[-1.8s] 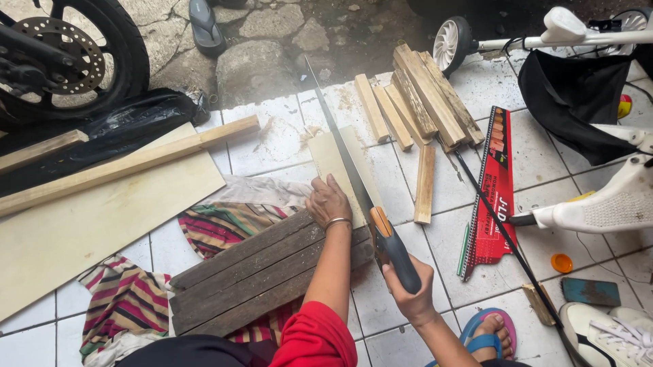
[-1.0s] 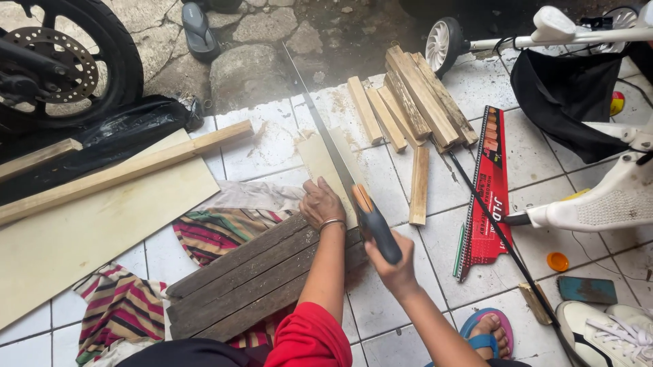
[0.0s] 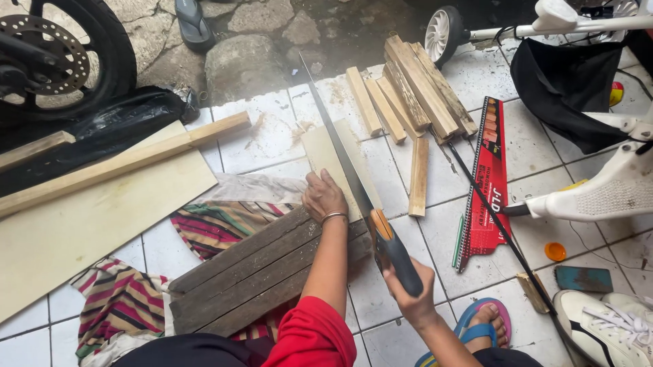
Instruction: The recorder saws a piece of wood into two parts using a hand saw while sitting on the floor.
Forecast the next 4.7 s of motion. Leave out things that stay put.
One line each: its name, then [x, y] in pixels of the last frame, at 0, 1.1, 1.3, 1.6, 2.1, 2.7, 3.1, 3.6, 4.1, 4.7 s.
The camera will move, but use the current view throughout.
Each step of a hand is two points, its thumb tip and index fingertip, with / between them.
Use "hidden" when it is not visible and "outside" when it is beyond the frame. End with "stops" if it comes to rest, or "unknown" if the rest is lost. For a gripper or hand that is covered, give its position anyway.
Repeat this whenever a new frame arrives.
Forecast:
hand saw with black and orange handle: [359, 192] [353, 184] [346, 177] [352, 196] [353, 196] [362, 198] [374, 207] [382, 206] [367, 192] [357, 194]
small pale plywood piece: [339, 168] [329, 163] [319, 163] [331, 171] [325, 172] [329, 168] [335, 172] stops
left hand: [324, 170]/[319, 182] [315, 169]/[314, 182] [308, 169]/[306, 180] [315, 175]/[312, 187] [309, 175]/[306, 186] [314, 171]/[309, 183] [322, 172]/[315, 182] stops
right hand: [387, 267]/[391, 273] [384, 252]/[387, 254] [389, 244]/[391, 248] [378, 278]/[385, 281] [391, 267]/[400, 273] [403, 272]/[408, 278] [412, 267]/[416, 273] [422, 281]/[423, 285] [392, 260]/[397, 267] [391, 264]/[395, 270]

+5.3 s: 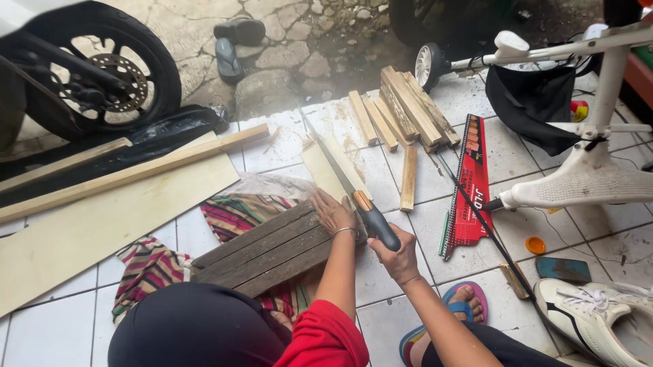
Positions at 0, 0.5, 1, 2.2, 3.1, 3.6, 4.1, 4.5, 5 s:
hand saw with black and orange handle: [349, 187] [356, 202] [374, 195] [360, 188] [354, 192] [349, 184] [350, 187] [348, 184] [352, 190]
left hand: [347, 196]/[316, 189] [347, 204]/[339, 192] [352, 218]/[342, 199] [331, 184]/[308, 177] [323, 176]/[314, 178] stops
right hand: [372, 238]/[377, 241] [378, 248]/[383, 255] [392, 242]/[396, 248] [384, 244]/[386, 247] [380, 253]/[384, 260] [374, 246]/[377, 250] [376, 249]/[378, 254] [371, 248]/[373, 252] [373, 255]/[374, 256]

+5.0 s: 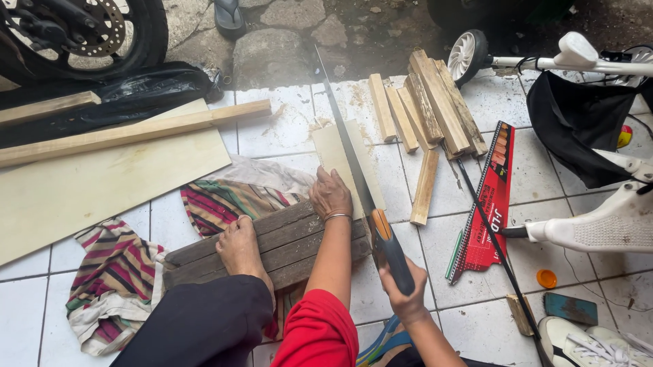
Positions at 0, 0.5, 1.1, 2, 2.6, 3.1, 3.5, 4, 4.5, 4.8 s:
hand saw with black and orange handle: [364, 192] [366, 193] [362, 179] [360, 180] [352, 162] [360, 173] [353, 173] [355, 170] [363, 184] [354, 168]
right hand: [383, 269]/[383, 271] [386, 267]/[388, 273] [382, 253]/[382, 258] [380, 252]/[381, 252] [373, 229]/[377, 232] [377, 245]/[380, 251] [374, 245]/[375, 244] [373, 242]/[375, 246] [380, 259]/[382, 263] [376, 239]/[378, 241]

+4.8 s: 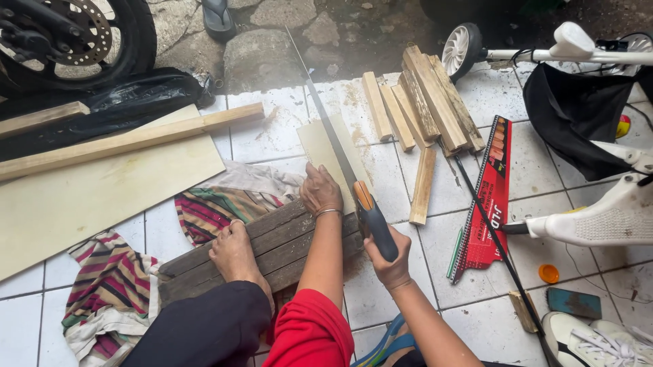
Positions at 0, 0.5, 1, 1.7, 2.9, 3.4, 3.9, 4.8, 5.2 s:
hand saw with black and orange handle: [346, 168] [345, 164] [352, 177] [350, 165] [360, 188] [357, 184] [350, 162] [346, 160] [349, 168]
right hand: [370, 239]/[373, 241] [365, 236]/[368, 239] [370, 251]/[374, 256] [369, 234]/[373, 239] [386, 265]/[382, 263] [377, 258]/[377, 259] [372, 230]/[376, 237] [368, 232]/[372, 236] [372, 239]/[374, 241]

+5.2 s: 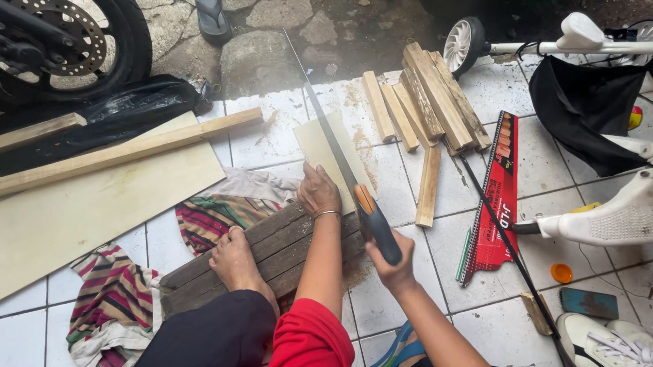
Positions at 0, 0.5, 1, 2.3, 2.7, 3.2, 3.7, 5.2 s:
hand saw with black and orange handle: [347, 171] [340, 154] [339, 165] [337, 158] [338, 151] [336, 152] [344, 168] [353, 184]
right hand: [373, 244]/[374, 246] [365, 223]/[369, 226] [366, 235]/[369, 238] [361, 226]/[365, 229] [363, 218]/[366, 221] [363, 222]/[369, 226] [370, 239]/[375, 241] [382, 258]/[384, 261]

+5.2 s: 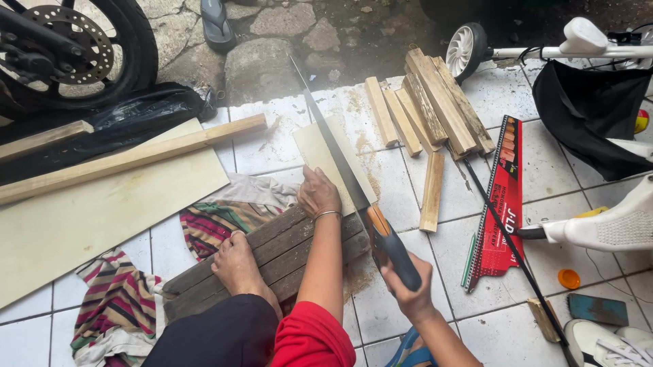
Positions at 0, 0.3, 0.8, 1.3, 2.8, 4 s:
hand saw with black and orange handle: [356, 193] [349, 184] [356, 196] [357, 193] [340, 161] [349, 180]
right hand: [385, 267]/[387, 270] [376, 258]/[380, 263] [381, 265]/[385, 269] [383, 265]/[384, 267] [364, 231]/[370, 234] [378, 248]/[378, 250]

